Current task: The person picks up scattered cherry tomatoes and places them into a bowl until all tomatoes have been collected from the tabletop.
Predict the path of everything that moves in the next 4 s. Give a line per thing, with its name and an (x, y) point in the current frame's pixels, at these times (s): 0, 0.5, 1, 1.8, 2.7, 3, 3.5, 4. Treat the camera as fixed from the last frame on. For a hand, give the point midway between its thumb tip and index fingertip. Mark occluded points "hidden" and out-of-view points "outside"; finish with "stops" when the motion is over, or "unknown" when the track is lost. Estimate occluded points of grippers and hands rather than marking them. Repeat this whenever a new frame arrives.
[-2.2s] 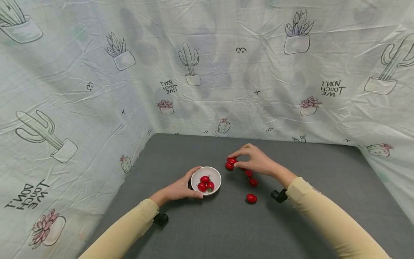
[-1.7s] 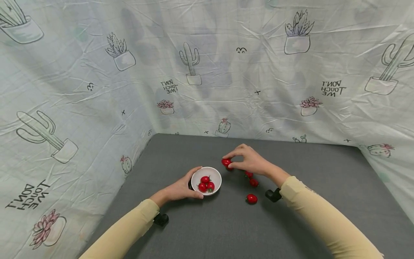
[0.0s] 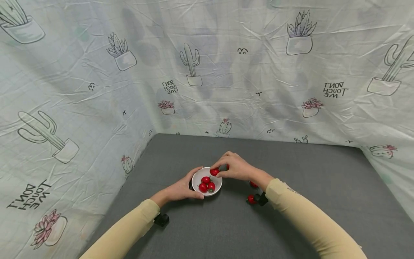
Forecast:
right hand: (211, 174) (213, 173) (217, 169) (230, 167) (251, 181) (252, 189) (253, 196) (253, 198)

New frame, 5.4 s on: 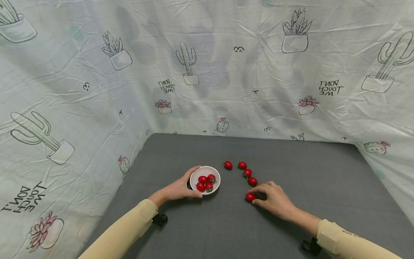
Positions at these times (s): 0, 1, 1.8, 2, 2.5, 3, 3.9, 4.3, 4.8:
red cherry tomato: (251, 196) (251, 181) (242, 167) (240, 164) (235, 159) (227, 157) (214, 157) (210, 162) (206, 168)
right hand: (250, 199) (250, 184) (241, 169) (238, 165) (233, 161) (225, 158) (212, 158) (207, 163) (204, 170)

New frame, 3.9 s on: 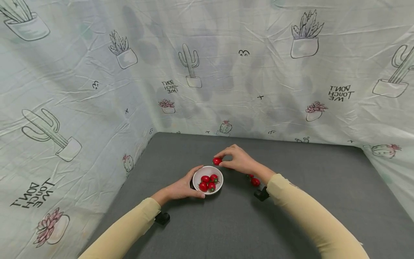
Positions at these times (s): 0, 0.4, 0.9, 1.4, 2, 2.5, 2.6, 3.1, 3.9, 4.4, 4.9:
red cherry tomato: (217, 160) (213, 166) (209, 172) (207, 176) stops
right hand: (215, 161) (210, 167) (207, 174) (206, 174) (208, 173) (219, 166) (222, 166) (237, 166) (253, 177) (256, 184) (255, 186)

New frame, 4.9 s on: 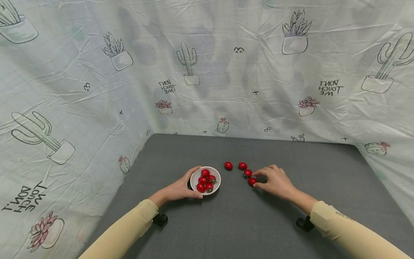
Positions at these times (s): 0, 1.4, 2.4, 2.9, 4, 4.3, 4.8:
red cherry tomato: (252, 182) (254, 181) (257, 181) (257, 176) (234, 166) (230, 165) (220, 165)
right hand: (252, 182) (252, 184) (256, 183) (255, 178) (232, 167) (227, 167) (219, 167)

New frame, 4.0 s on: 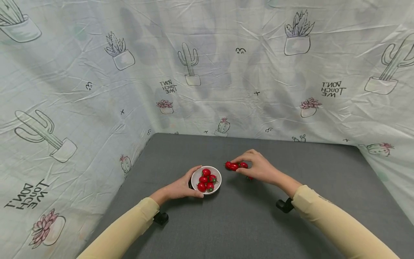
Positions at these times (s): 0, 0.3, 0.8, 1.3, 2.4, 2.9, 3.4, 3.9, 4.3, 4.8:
red cherry tomato: (234, 167) (230, 166) (221, 166) (215, 168) (208, 174) (207, 178) stops
right hand: (232, 168) (228, 168) (219, 167) (213, 171) (205, 176) (204, 178) (208, 174) (218, 169) (231, 167) (241, 167)

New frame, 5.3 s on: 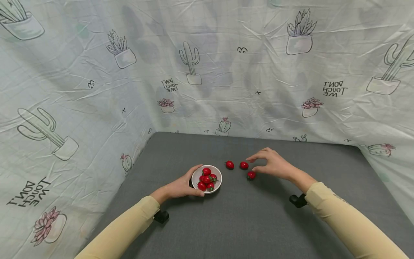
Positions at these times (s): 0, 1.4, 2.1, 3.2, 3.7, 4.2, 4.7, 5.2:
red cherry tomato: (252, 175) (252, 175) (252, 173) (252, 175) (252, 173) (251, 166) (244, 162) (235, 162)
right hand: (249, 166) (250, 173) (250, 175) (250, 176) (251, 175) (249, 168) (242, 164) (233, 163)

